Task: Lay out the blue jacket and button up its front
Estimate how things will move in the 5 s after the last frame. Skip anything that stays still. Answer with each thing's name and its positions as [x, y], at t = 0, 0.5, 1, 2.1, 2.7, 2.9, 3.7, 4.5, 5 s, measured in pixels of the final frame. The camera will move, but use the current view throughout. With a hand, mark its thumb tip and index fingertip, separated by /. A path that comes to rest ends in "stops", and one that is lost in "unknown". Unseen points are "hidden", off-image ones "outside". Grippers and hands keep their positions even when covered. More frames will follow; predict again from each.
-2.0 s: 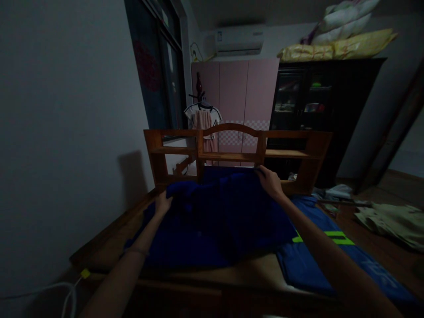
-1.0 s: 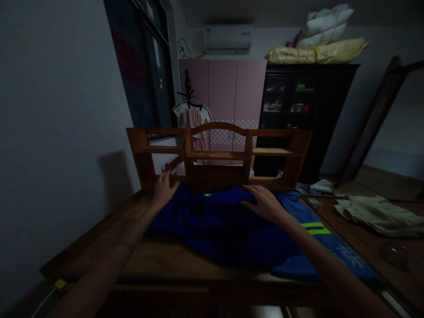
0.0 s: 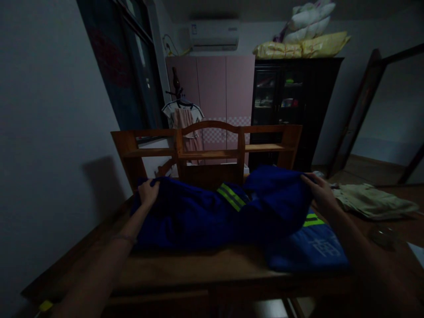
dark blue jacket with neon stripes: [222, 216] [218, 224] [218, 230] stops
left hand: [160, 181]/[155, 180] [183, 190]/[183, 181] [199, 224]/[196, 211] [222, 202]/[222, 200] stops
right hand: [303, 179]/[301, 175] [306, 198]/[313, 192] [225, 218]/[225, 206] [230, 201]/[227, 189] [229, 201]/[229, 201] [228, 202]/[229, 201] stops

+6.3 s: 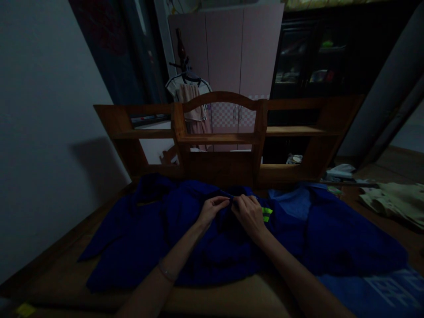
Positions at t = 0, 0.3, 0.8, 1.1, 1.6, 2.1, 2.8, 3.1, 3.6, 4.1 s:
dark blue jacket with neon stripes: [231, 237] [231, 235] [236, 233] [235, 228] [232, 233] [231, 234] stops
left hand: [229, 203]/[229, 199] [230, 203]/[231, 201] [220, 203]/[210, 180] [201, 182]/[201, 172] [230, 203]/[227, 188] [228, 212]/[228, 210] [228, 219]/[228, 213] [229, 215]/[228, 212] [225, 211]/[225, 208] [225, 210]/[226, 204]
right hand: [236, 204]/[236, 202] [236, 207]/[234, 204] [250, 202]/[260, 189] [260, 193]/[271, 179] [234, 212]/[232, 209] [233, 212]/[233, 213] [232, 217]/[231, 214] [232, 215]/[232, 212] [232, 212]/[230, 209] [231, 208]/[226, 204]

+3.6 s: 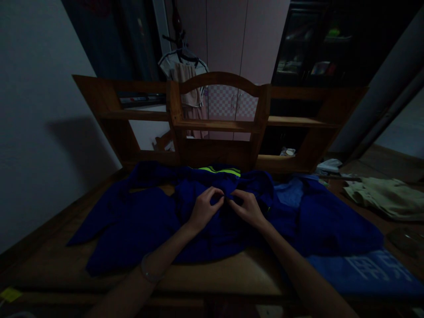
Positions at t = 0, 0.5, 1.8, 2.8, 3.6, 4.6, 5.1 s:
dark blue jacket with neon stripes: [225, 221] [226, 221] [226, 221] [226, 222] [234, 214] [218, 221] [211, 229]
left hand: [223, 198]/[223, 195] [223, 197]/[225, 192] [219, 198]/[224, 194] [220, 197]/[222, 194] [217, 207]/[215, 193] [157, 200]/[160, 190] [206, 204]/[206, 194]
right hand: [230, 200]/[228, 197] [229, 196]/[224, 192] [231, 197]/[227, 191] [231, 197]/[228, 193] [253, 180]/[252, 177] [259, 193]/[263, 188] [212, 203]/[216, 193]

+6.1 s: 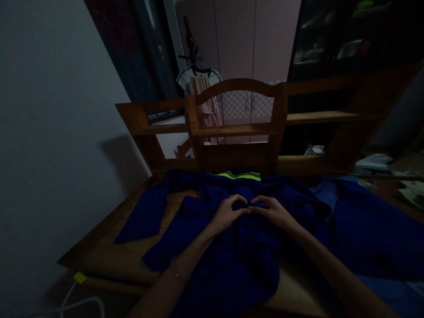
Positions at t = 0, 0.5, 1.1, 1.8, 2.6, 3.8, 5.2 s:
dark blue jacket with neon stripes: [250, 231] [249, 224] [245, 219] [247, 215] [245, 219] [246, 219] [249, 223]
left hand: [250, 211]/[247, 204] [244, 201]/[241, 198] [242, 198]/[240, 195] [245, 201]/[242, 199] [244, 202]/[242, 200] [244, 201]/[244, 199] [248, 207]/[252, 200]

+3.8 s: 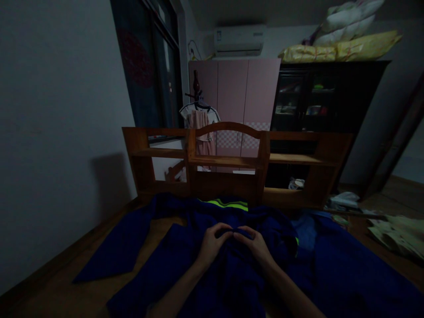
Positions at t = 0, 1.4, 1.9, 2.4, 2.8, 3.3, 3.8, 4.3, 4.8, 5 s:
dark blue jacket with neon stripes: [233, 253] [236, 257] [238, 258] [237, 261] [237, 266] stops
left hand: [232, 232]/[233, 230] [236, 239]/[240, 231] [235, 237]/[237, 237] [236, 237]/[236, 235] [236, 241]/[236, 237] [235, 249]/[235, 240] [235, 240]/[233, 236] [233, 237]/[233, 235] stops
right hand: [237, 235]/[236, 231] [239, 234]/[239, 233] [240, 235]/[241, 231] [240, 238]/[239, 235] [240, 244]/[239, 238] [240, 245]/[238, 241] [239, 241]/[237, 239] [239, 240]/[237, 234] [239, 236]/[238, 231] [238, 235]/[239, 231]

